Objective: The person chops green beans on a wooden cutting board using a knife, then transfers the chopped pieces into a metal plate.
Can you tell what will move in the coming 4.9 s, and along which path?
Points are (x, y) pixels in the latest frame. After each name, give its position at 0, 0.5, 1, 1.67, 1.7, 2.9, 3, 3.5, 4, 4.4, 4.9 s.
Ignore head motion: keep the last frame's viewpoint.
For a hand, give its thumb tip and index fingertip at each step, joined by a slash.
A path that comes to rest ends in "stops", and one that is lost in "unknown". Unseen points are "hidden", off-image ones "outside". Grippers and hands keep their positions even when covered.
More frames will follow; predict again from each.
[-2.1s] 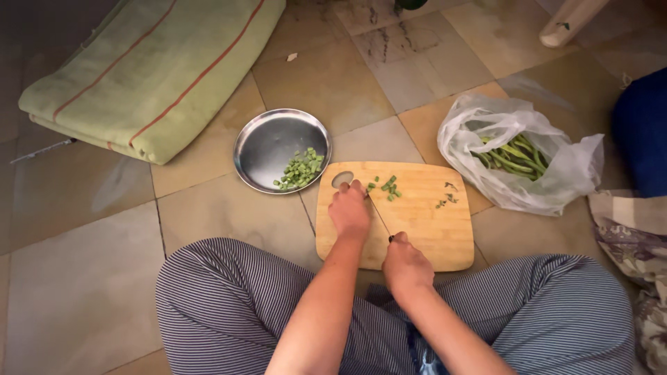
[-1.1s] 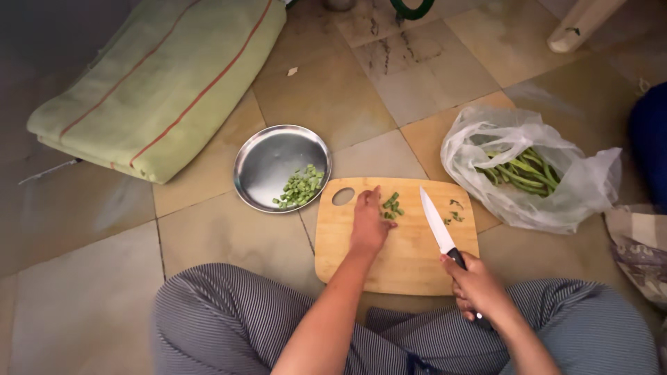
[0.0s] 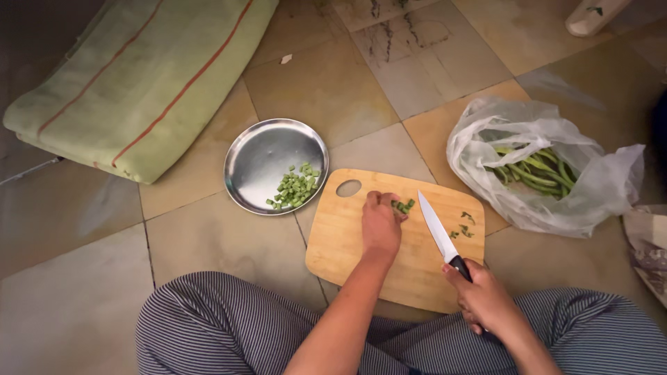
handful of chopped green bean pieces: (401, 207) (400, 207) (406, 209) (406, 209) (406, 209) (409, 206) (407, 206) (382, 195) (309, 175) hidden hidden
left hand: (402, 217)/(397, 201) (389, 217)/(388, 202) (387, 209)/(385, 207) (346, 191)/(352, 192) (333, 187)/(342, 187) (413, 214)/(412, 199) (412, 212)/(411, 202) (389, 193)/(389, 189) (304, 178)/(301, 166) (316, 220)/(310, 219) (322, 233)/(309, 226)

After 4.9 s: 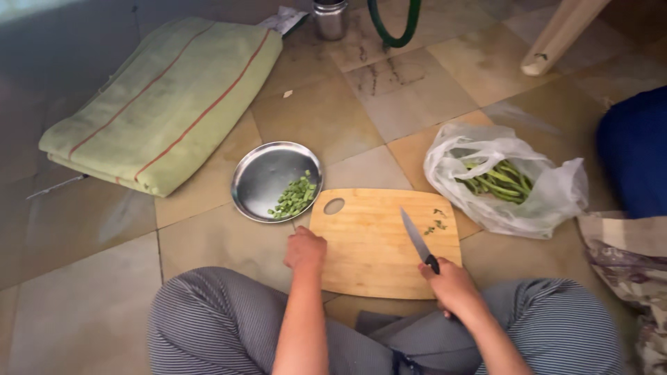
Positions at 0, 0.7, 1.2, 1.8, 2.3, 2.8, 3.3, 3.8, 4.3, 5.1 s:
black-handled knife: (422, 249) (424, 262) (405, 242) (414, 255) (430, 246) (413, 251) (414, 252) (410, 255) (402, 258) (401, 254)
long green bean: hidden hidden hidden (472, 161) (362, 213) (361, 225) (361, 222) (362, 225) stops
left hand: (314, 237)/(302, 233) (478, 193)/(490, 191) (502, 200)/(506, 197) (478, 184)/(469, 157) (345, 215)/(343, 210) (350, 224)/(339, 213) (340, 222)/(345, 212) (341, 231)/(346, 229) (341, 235)/(344, 232) (340, 229)/(342, 226)
right hand: (419, 265)/(426, 274) (418, 267)/(424, 273) (418, 270)/(422, 267) (415, 270)/(425, 272) (427, 265)/(439, 268) (414, 266)/(424, 275) (415, 267)/(429, 273) (411, 271)/(426, 279) (404, 275)/(418, 280) (406, 274)/(419, 276)

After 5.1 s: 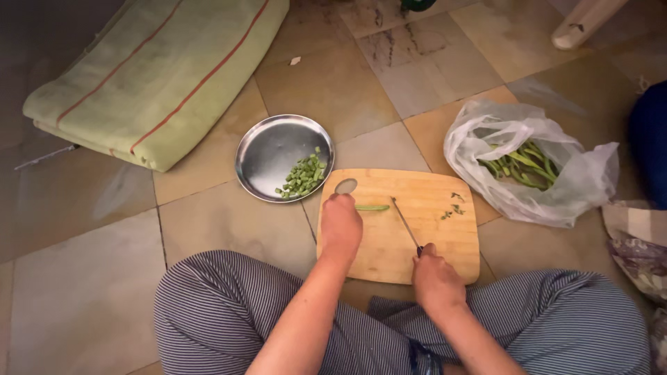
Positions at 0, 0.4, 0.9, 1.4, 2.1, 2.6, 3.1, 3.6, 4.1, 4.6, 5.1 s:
black-handled knife: (412, 236) (448, 232) (438, 231) (444, 228) (418, 239) (415, 239) (412, 241) (407, 234) (412, 243) stops
left hand: (347, 208)/(350, 206) (364, 207)/(363, 201) (365, 209)/(362, 209) (366, 210)/(366, 208) (362, 212)/(357, 213) (360, 215)/(355, 213) (363, 213)/(358, 212) (360, 212)/(358, 212) (355, 214)/(356, 213) stops
right hand: (416, 257)/(429, 259) (440, 247)/(451, 261) (433, 248)/(448, 257) (441, 240)/(441, 254) (421, 258)/(435, 264) (418, 259)/(434, 266) (414, 261)/(430, 265) (408, 256)/(423, 257) (417, 267)/(432, 267) (413, 263)/(429, 268) (410, 262)/(428, 267)

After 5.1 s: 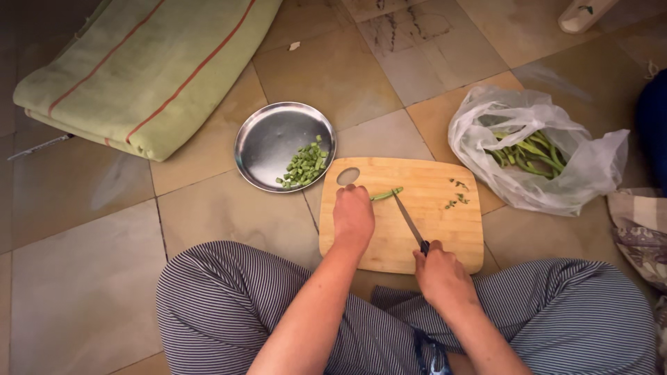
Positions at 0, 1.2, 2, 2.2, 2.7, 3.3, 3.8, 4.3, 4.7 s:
black-handled knife: (415, 231) (405, 225) (407, 221) (411, 221) (407, 219) (411, 228) (406, 227) (400, 226) (399, 224)
right hand: (416, 252)/(434, 256) (413, 254)/(420, 251) (413, 244)/(425, 243) (411, 239)/(427, 241) (413, 238)/(424, 240) (414, 247)/(428, 254) (408, 249)/(423, 252) (404, 250)/(419, 252) (404, 247)/(416, 248)

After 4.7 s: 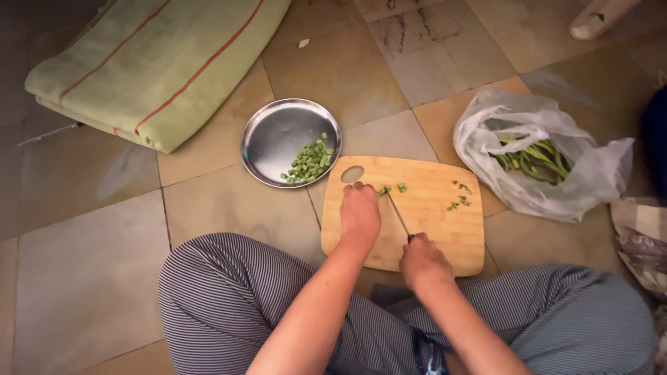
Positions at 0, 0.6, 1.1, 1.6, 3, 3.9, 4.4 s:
black-handled knife: (402, 223) (405, 226) (401, 216) (403, 225) (400, 214) (390, 200) (397, 222)
left hand: (365, 205)/(367, 199) (366, 205)/(369, 199) (364, 204)/(368, 201) (357, 202)/(359, 199) (359, 197)/(360, 197) (374, 193)/(377, 193) (371, 198)/(375, 196)
right hand: (406, 245)/(419, 247) (409, 247)/(421, 246) (401, 236)/(416, 237) (408, 244)/(421, 245) (402, 233)/(415, 238) (392, 217)/(404, 221) (398, 242)/(413, 245)

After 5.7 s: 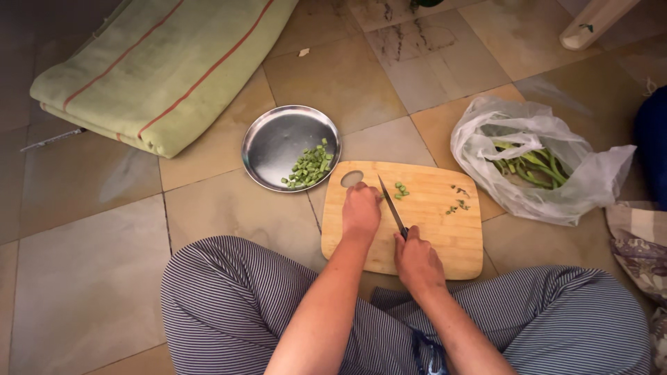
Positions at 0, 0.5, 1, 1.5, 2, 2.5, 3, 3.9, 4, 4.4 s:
black-handled knife: (396, 216) (395, 216) (391, 215) (391, 213) (387, 208) (396, 231) (398, 225) stops
right hand: (397, 234)/(411, 239) (395, 235)/(410, 240) (394, 234)/(407, 237) (394, 232)/(406, 237) (388, 226)/(400, 228) (399, 253)/(413, 256) (400, 245)/(414, 248) stops

